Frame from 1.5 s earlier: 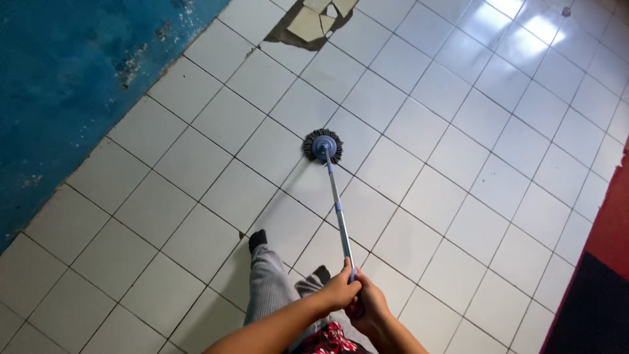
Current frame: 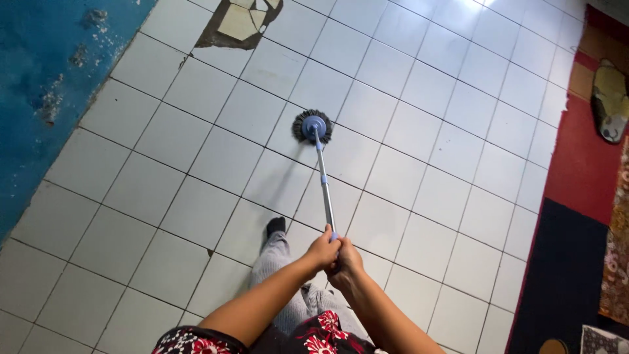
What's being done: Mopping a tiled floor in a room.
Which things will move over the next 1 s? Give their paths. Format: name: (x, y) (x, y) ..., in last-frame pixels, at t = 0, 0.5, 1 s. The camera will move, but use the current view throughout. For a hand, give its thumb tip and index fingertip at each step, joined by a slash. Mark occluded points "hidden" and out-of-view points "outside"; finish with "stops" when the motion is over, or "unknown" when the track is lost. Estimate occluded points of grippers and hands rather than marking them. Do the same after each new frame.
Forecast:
spin mop with blue and silver handle: (322, 173) (375, 220) (374, 161)
left hand: (339, 241)/(330, 224) (388, 290)/(387, 278) (376, 217)/(374, 205)
right hand: (339, 236)/(334, 242) (387, 286)/(382, 291) (375, 211)/(374, 218)

